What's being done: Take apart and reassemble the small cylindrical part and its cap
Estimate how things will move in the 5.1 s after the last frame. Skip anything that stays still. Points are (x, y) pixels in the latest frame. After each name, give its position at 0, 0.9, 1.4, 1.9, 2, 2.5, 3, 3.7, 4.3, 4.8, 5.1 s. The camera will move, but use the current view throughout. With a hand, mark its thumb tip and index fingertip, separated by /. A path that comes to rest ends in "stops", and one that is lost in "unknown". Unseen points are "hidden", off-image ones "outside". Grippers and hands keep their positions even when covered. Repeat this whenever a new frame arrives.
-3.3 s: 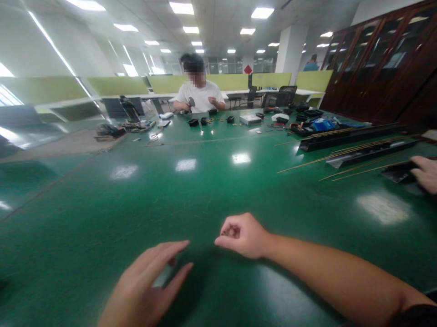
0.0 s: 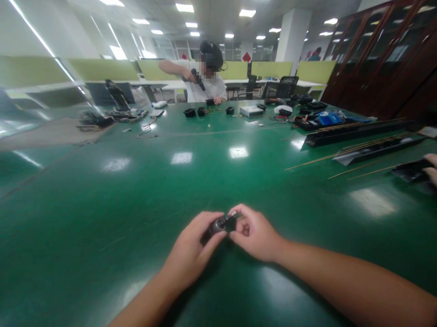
left hand: (221, 233)/(225, 219) (221, 234)/(223, 226) (221, 234)/(222, 224) (220, 234)/(221, 224) (220, 234)/(221, 224) (219, 233)/(221, 224) (219, 234)/(221, 224) (218, 233)/(220, 222) (216, 232)/(217, 221) stops
right hand: (232, 236)/(228, 221) (229, 235)/(227, 228) (229, 235)/(228, 229) (228, 233)/(229, 229) (228, 234)/(229, 230) (229, 234)/(231, 230) (229, 233)/(231, 229) (229, 232)/(232, 229) stops

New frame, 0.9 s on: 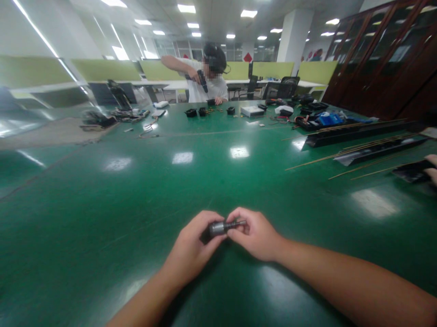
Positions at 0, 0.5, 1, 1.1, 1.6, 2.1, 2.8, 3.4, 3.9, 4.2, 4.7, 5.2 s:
small metal cylinder with dark shaft: (219, 228) (219, 227) (218, 227) (218, 228) (217, 227) (216, 227) (215, 226) (214, 225) stops
small metal cap: (231, 225) (231, 225) (231, 225) (231, 225) (231, 224) (232, 224) (233, 223) (234, 222) (234, 221) stops
left hand: (222, 233)/(224, 224) (221, 233)/(223, 223) (220, 232)/(222, 223) (220, 232)/(222, 223) (220, 232)/(222, 223) (220, 232)/(222, 222) (219, 232)/(221, 221) (217, 230)/(218, 220) (215, 230)/(217, 218) stops
right hand: (230, 233)/(227, 227) (229, 234)/(229, 228) (229, 232)/(229, 228) (228, 232)/(230, 228) (229, 233)/(232, 228) (229, 232)/(232, 228) (230, 231)/(233, 227) (230, 229)/(233, 226) (230, 227)/(234, 225) (230, 227)/(234, 225) stops

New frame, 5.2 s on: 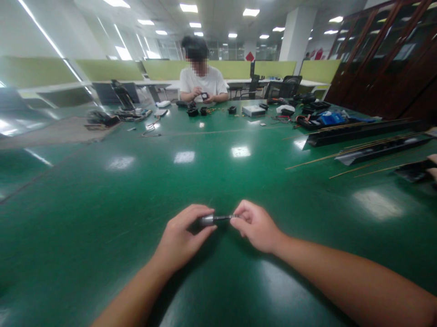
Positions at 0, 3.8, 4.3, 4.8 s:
right hand: (231, 221)/(235, 220) (218, 259)/(222, 253) (219, 262)/(222, 255) (221, 252)/(223, 246)

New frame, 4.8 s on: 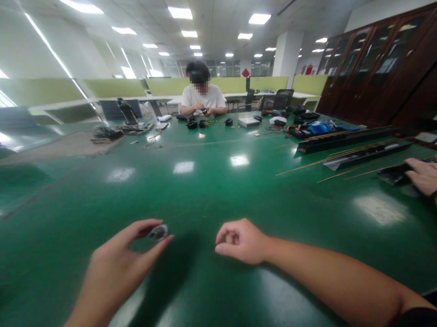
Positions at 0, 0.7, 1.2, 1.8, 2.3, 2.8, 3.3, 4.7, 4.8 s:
small metal cylinder with dark shaft: (158, 233) (213, 230) (215, 223) (215, 225) (214, 227) (214, 229) (214, 230) (210, 227) (210, 226)
left hand: (172, 236)/(162, 224) (223, 235)/(218, 225) (222, 232)/(219, 223) (220, 231)/(219, 219) (217, 231)/(217, 219) (218, 231)/(217, 225) (217, 231)/(218, 226) (214, 230)/(213, 223) (214, 229)/(213, 222)
right hand: (217, 252)/(219, 248) (228, 242)/(225, 238) (228, 242)/(224, 236) (225, 238)/(224, 228) (225, 236)/(223, 223) (225, 237)/(223, 225) (224, 237)/(222, 229) (223, 230)/(226, 226) (224, 229)/(226, 226)

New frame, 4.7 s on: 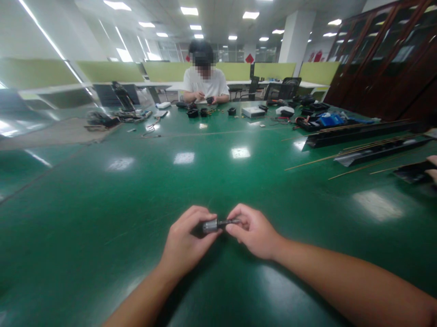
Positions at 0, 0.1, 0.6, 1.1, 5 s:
right hand: (227, 229)/(230, 224) (228, 228)/(230, 224) (229, 225)/(232, 222) (229, 223)/(233, 221) (223, 248)/(224, 246)

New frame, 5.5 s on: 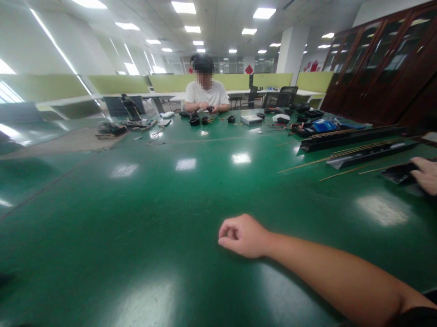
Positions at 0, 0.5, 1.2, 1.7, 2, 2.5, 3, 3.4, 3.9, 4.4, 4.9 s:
small metal cylinder with dark shaft: hidden (162, 214) (214, 215) (215, 212) (215, 213) (217, 219) (215, 220) stops
right hand: (220, 243)/(221, 242) (221, 239)/(218, 230) (225, 234)/(217, 212) (225, 236)/(216, 213) (225, 235)/(215, 213) (224, 233)/(221, 212) (224, 230)/(223, 214) (225, 231)/(222, 220) (223, 231)/(222, 225) stops

